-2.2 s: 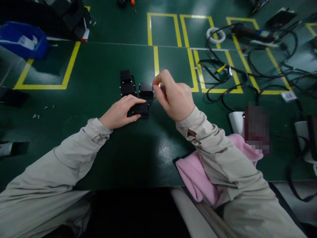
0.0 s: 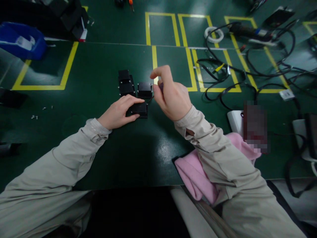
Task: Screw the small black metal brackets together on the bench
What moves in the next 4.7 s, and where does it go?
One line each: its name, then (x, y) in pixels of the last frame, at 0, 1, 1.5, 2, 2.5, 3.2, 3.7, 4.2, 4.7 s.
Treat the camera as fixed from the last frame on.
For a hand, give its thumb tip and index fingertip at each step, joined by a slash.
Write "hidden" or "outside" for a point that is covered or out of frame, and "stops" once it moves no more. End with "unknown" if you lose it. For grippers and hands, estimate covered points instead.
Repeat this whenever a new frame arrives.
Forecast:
right hand: (154, 85)/(151, 79) (148, 86)/(150, 85) (150, 85)/(151, 84) (153, 86)/(150, 80) (151, 86)/(151, 83) (153, 86)/(150, 82) (150, 87)/(150, 83) stops

